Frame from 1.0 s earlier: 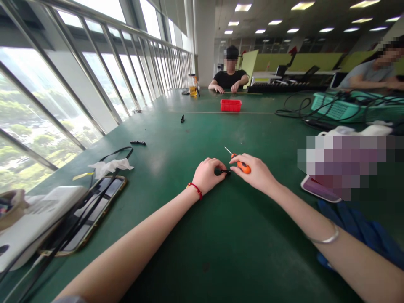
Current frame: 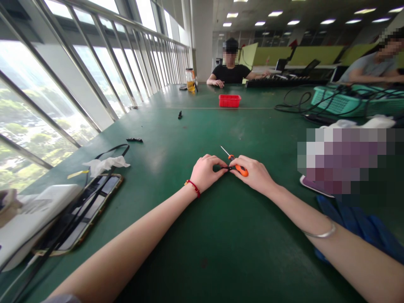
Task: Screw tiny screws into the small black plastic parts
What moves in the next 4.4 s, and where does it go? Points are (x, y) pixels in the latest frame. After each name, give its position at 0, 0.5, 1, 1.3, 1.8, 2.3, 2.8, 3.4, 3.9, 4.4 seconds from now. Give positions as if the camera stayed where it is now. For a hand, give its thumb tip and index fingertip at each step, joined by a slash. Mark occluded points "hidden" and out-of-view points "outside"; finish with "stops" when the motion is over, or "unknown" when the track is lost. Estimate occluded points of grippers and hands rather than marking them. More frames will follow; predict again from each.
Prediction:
orange and black screwdriver: (235, 163) (235, 163) (235, 163) (235, 161) (235, 161) (242, 157) (235, 162) stops
small black plastic part: (227, 168) (228, 168) (228, 168) (228, 166) (228, 167) (226, 172) (148, 165) (138, 166) stops
left hand: (226, 169)/(227, 169) (226, 169)/(227, 168) (227, 168)/(226, 167) (227, 167)/(226, 166) (226, 167)/(224, 166) (224, 175)/(224, 174) (150, 167)/(147, 167) (134, 165)/(130, 166) (138, 166)/(133, 167) (138, 166)/(134, 166)
right hand: (233, 171)/(231, 169) (233, 171)/(230, 169) (232, 171)/(231, 169) (230, 170)/(229, 166) (233, 168)/(231, 165) (238, 163)/(237, 164) (234, 169)/(232, 170) (233, 170)/(231, 171) stops

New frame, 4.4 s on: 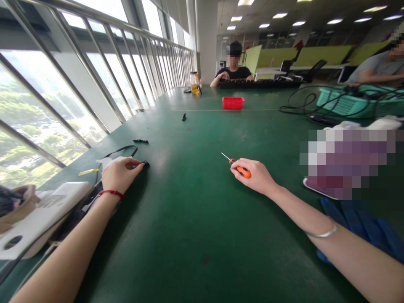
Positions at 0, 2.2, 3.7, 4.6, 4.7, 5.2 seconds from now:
orange and black screwdriver: (235, 165) (234, 165) (240, 151) (237, 148) stops
small black plastic part: (145, 165) (149, 164) (227, 168) stops
left hand: (144, 165)/(140, 166) (149, 165)/(146, 165) (225, 171)/(225, 169) stops
right hand: (235, 172)/(232, 173) (234, 170)/(231, 166) (239, 139)/(244, 146) (235, 140)/(238, 135) (232, 141)/(237, 135) (230, 148)/(233, 143)

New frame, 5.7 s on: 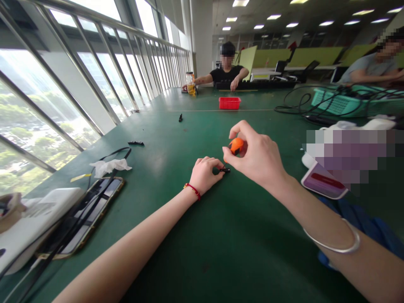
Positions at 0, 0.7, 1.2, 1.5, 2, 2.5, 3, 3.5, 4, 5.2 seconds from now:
orange and black screwdriver: (233, 151) (240, 162) (239, 163) (239, 164) (240, 163) (239, 165) (237, 168) stops
right hand: (225, 150)/(230, 143) (231, 170)/(230, 167) (231, 169)/(229, 169) (231, 168)/(228, 169) (230, 167)/(228, 168) (231, 169)/(227, 169) (230, 170)/(227, 169) (230, 172)/(228, 170) stops

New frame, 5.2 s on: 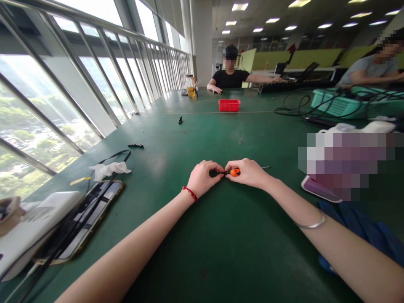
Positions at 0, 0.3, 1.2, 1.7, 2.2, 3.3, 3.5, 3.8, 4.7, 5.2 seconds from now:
orange and black screwdriver: (239, 172) (239, 172) (240, 172) (240, 173) (240, 173) (241, 155) (239, 157) stops
right hand: (228, 176)/(227, 174) (229, 175)/(225, 169) (229, 174)/(226, 174) (228, 175)/(225, 174) (228, 175)/(224, 174) (239, 140)/(242, 154) (236, 143)/(241, 158) (234, 146)/(240, 159) (235, 147)/(241, 160) (234, 150)/(239, 159)

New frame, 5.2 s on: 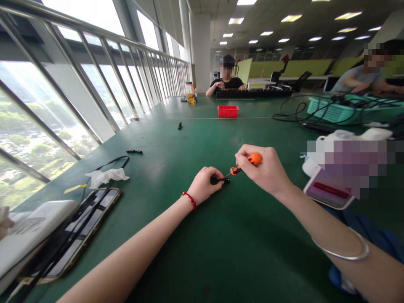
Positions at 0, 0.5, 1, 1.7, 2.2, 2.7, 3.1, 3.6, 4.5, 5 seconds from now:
orange and black screwdriver: (240, 167) (235, 163) (236, 165) (234, 163) (236, 161) (235, 167) (235, 162) (235, 166) (234, 168) (245, 160)
right hand: (236, 157)/(241, 166) (232, 155)/(239, 158) (232, 158)/(237, 159) (228, 159)/(233, 154) (228, 160)/(234, 152) (228, 157)/(235, 155) (227, 161)/(232, 149) (226, 159)/(233, 154) (225, 161)/(232, 152) (243, 150)/(247, 160)

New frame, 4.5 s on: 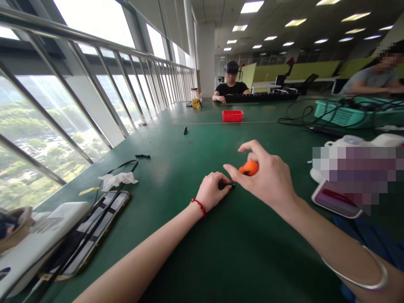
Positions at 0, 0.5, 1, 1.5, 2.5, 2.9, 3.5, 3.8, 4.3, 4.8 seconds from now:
orange and black screwdriver: (241, 173) (252, 166) (254, 167) (253, 168) (251, 167) (252, 169) (251, 169) (251, 170) (248, 165) (249, 161)
right hand: (232, 166)/(239, 158) (249, 156)/(253, 165) (253, 157)/(255, 165) (252, 157)/(254, 165) (251, 152)/(255, 159) (250, 158)/(252, 157) (248, 161)/(251, 159) (247, 158)/(251, 159) (243, 161)/(247, 158) (244, 163)/(242, 163)

